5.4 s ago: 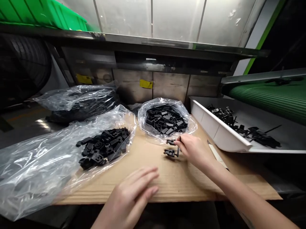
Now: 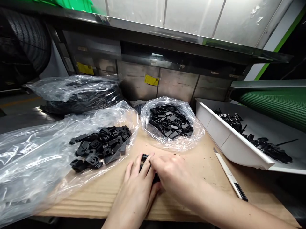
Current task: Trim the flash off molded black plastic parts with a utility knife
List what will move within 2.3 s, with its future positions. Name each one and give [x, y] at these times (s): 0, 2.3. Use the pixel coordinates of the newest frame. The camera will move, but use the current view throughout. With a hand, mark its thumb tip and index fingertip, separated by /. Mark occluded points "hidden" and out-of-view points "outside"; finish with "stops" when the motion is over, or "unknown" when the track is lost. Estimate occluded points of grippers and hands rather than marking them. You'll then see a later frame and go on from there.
white utility knife: [230, 175] [231, 162]
left hand: [157, 179]/[158, 161] [151, 183]/[156, 174]
right hand: [159, 172]/[152, 172] [228, 179]/[218, 175]

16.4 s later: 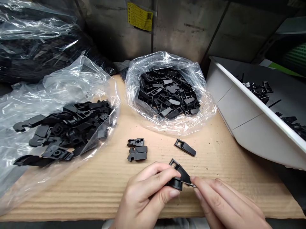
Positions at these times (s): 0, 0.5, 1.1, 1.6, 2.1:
white utility knife: hidden hidden [194, 206] [201, 195] [195, 198]
chunky black plastic latch piece: [175, 183] [178, 191] [181, 204] [176, 189] [178, 192]
left hand: [176, 187]/[188, 182] [172, 190]/[190, 188] [177, 199]/[196, 203] [180, 195]/[187, 190] [183, 195]/[190, 192]

